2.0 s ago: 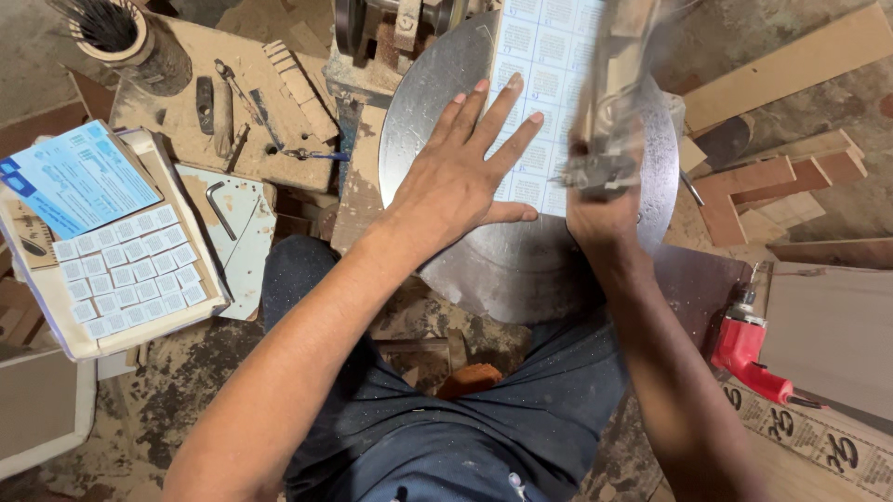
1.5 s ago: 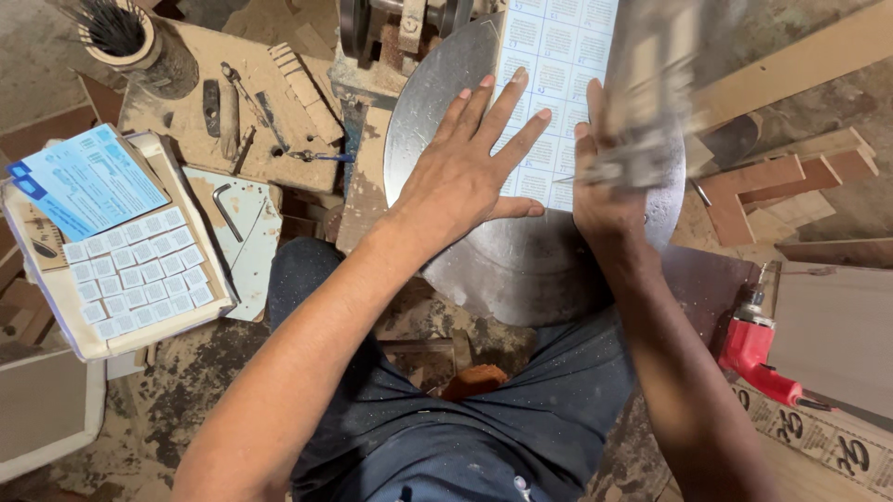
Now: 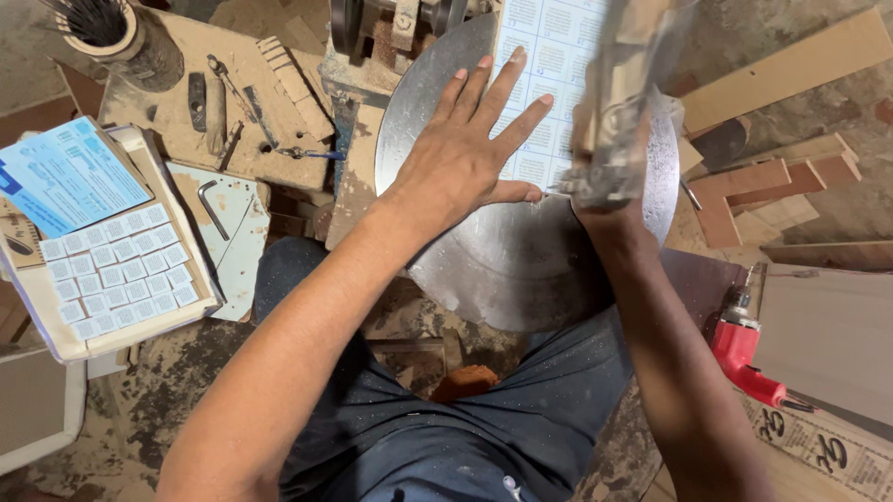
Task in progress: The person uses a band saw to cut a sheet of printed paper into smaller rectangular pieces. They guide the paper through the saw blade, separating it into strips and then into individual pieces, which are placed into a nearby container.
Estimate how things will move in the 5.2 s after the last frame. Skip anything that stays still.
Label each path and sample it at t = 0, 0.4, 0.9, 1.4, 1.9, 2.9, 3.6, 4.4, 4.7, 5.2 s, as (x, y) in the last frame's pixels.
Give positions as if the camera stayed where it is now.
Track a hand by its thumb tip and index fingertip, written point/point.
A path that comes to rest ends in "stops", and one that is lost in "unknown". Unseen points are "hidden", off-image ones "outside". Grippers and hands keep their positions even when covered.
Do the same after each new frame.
blue printed sheet block: (547, 84) (555, 81) (447, 220) (486, 292) (548, 301) (545, 288) (546, 279) (545, 277) (540, 282) (543, 273)
narrow blue printed strip: hidden hidden (708, 276) (684, 324) (684, 324) hidden hidden hidden hidden hidden
left hand: (542, 204)/(552, 94) (550, 208)/(562, 101) (462, 350)/(466, 259) (476, 386)/(490, 319) (513, 364)/(521, 310) (515, 367)/(521, 299) (505, 388)/(521, 295) (507, 343)/(522, 285) (523, 362)/(524, 293) (510, 334)/(522, 277)
right hand: (572, 139)/(604, 90) (585, 126)/(598, 85) (657, 275)/(683, 256) (648, 292)/(662, 270) (565, 255)/(585, 209) (566, 247)/(581, 202) (569, 236)/(585, 190) (571, 232)/(582, 190) (561, 233)/(570, 194) (569, 225)/(580, 184)

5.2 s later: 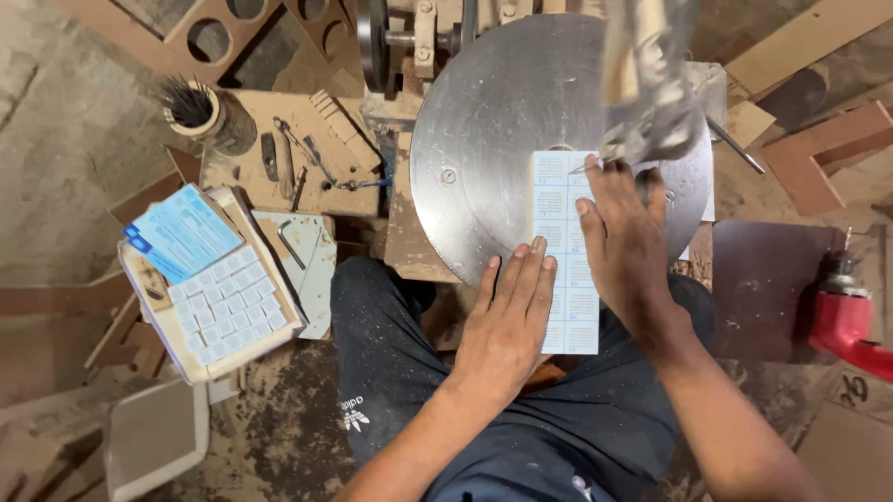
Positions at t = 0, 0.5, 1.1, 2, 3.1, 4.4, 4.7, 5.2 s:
blue printed sheet block: (567, 251) (571, 240) (573, 231) (575, 221) (575, 206) (571, 189) (572, 183) (570, 179)
left hand: (544, 315)/(544, 257) (576, 363)/(548, 251) (579, 358)/(549, 243) (579, 350)/(551, 231) (580, 337)/(550, 216) (577, 316)/(547, 196) (576, 313)/(547, 190) (583, 305)/(549, 182)
right hand: (585, 201)/(590, 161) (594, 194)/(600, 150) (592, 178)/(597, 141) (596, 174)/(599, 135) (594, 163)/(600, 130) (607, 145)/(620, 96) (594, 139)/(621, 99) (591, 136)/(599, 97)

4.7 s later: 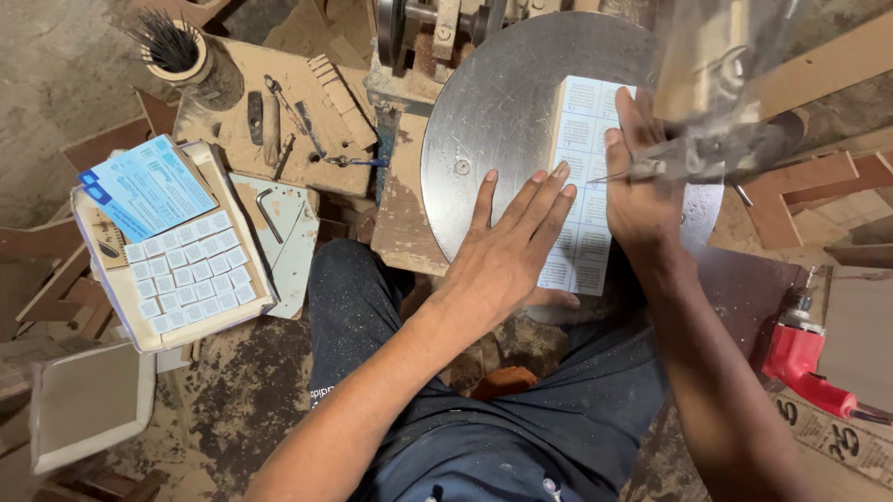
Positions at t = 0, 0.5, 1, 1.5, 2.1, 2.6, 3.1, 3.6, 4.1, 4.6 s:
blue printed sheet block: (586, 185) (584, 181) (588, 174) (589, 169) (591, 160) (591, 150) (600, 144) (602, 137) (600, 131) (597, 128)
left hand: (572, 315)/(563, 189) (580, 308)/(566, 181) (584, 300)/(570, 175) (580, 291)/(570, 167) (572, 285)/(573, 162) (572, 276)/(582, 155) (573, 272)/(583, 151) (574, 264)/(587, 145) (577, 257)/(593, 144) (575, 255)/(593, 144)
right hand: (610, 144)/(646, 108) (608, 141)/(623, 103) (680, 126)/(657, 98) (610, 146)/(625, 93) (623, 181)/(629, 146) (612, 196)/(619, 173) (615, 189)/(632, 144) (623, 183)/(642, 141) (615, 170)/(631, 126) (620, 173)/(632, 154)

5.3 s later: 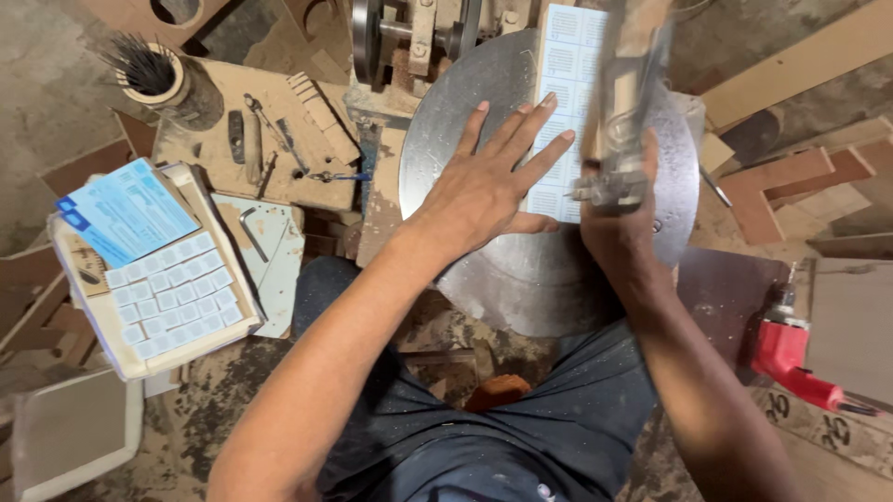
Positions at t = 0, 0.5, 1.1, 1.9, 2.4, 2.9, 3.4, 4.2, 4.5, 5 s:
blue printed sheet block: (569, 112) (571, 109) (571, 105) (569, 95) (506, 208) (457, 260) (468, 277) (498, 247) (493, 219) (493, 214)
narrow blue printed strip: hidden hidden hidden hidden (614, 217) (637, 288) (648, 271) hidden hidden hidden
left hand: (555, 237)/(568, 133) (554, 234)/(571, 132) (554, 230)/(574, 128) (551, 220)/(572, 122) (526, 308)/(514, 213) (430, 293)/(449, 247) (532, 320)/(531, 255) (499, 290)/(487, 231) (535, 253)/(541, 210) (536, 245)/(539, 199)
right hand: (589, 172)/(634, 122) (594, 150)/(606, 111) (587, 160)/(619, 107) (583, 147)/(605, 101) (615, 248)/(637, 202) (623, 292)/(622, 277) (645, 282)/(647, 273) (573, 278)/(580, 234) (576, 257)/(582, 211) (572, 249)/(579, 213)

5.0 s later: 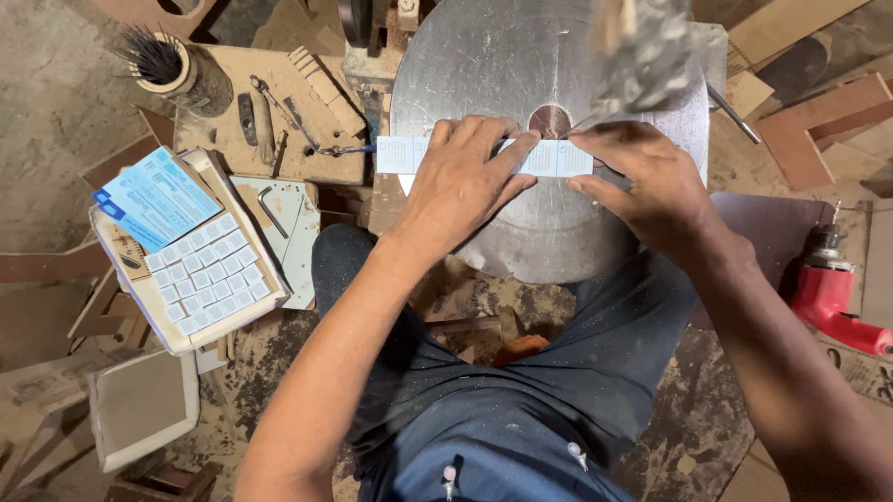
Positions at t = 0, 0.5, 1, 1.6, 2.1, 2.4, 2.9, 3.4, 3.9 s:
blue printed sheet block: (488, 156) (488, 153) (484, 149) (484, 146) (480, 142) (482, 140) (484, 137) (484, 135) (460, 153)
left hand: (533, 183)/(533, 134) (533, 179)/(533, 131) (532, 179)/(532, 129) (534, 174)/(531, 124) (532, 172)/(531, 120) (530, 171)/(530, 121) (533, 167)/(531, 114) (536, 164)/(534, 112) (535, 180)/(534, 125)
right hand: (573, 187)/(578, 148) (576, 187)/(579, 143) (570, 182)/(577, 138) (574, 176)/(577, 130) (572, 174)/(577, 132) (573, 174)/(580, 138) (574, 167)/(579, 131) (577, 163)/(584, 128) (591, 176)/(601, 132)

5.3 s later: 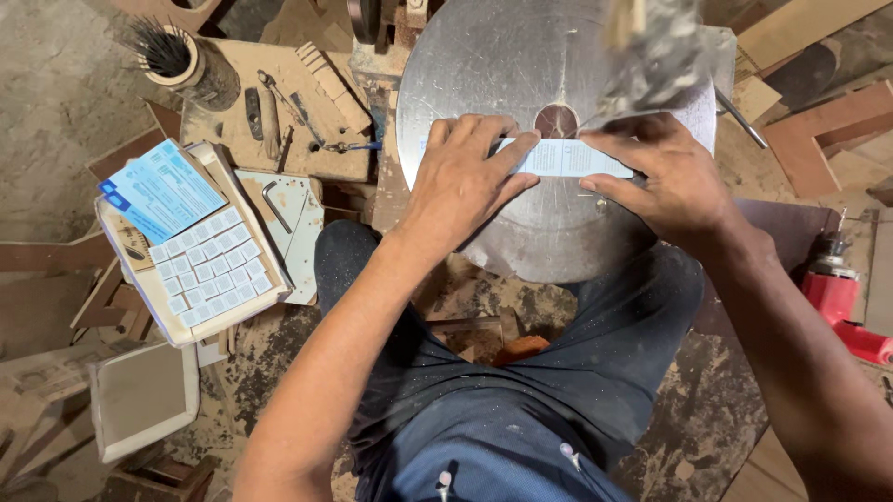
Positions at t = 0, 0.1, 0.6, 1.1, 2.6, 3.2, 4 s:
blue printed sheet block: (530, 156) (530, 156) (528, 155) (534, 150) (531, 134) (534, 133) (556, 188)
left hand: (534, 183)/(533, 134) (535, 182)/(533, 135) (537, 182)/(533, 132) (538, 180)/(535, 125) (538, 164)/(536, 114) (541, 163)/(540, 111) (542, 213)/(539, 159)
right hand: (587, 190)/(590, 143) (587, 189)/(589, 143) (586, 190)/(590, 144) (589, 185)/(597, 149) (590, 163)/(602, 139) (591, 167)/(593, 133) (584, 212)/(589, 160)

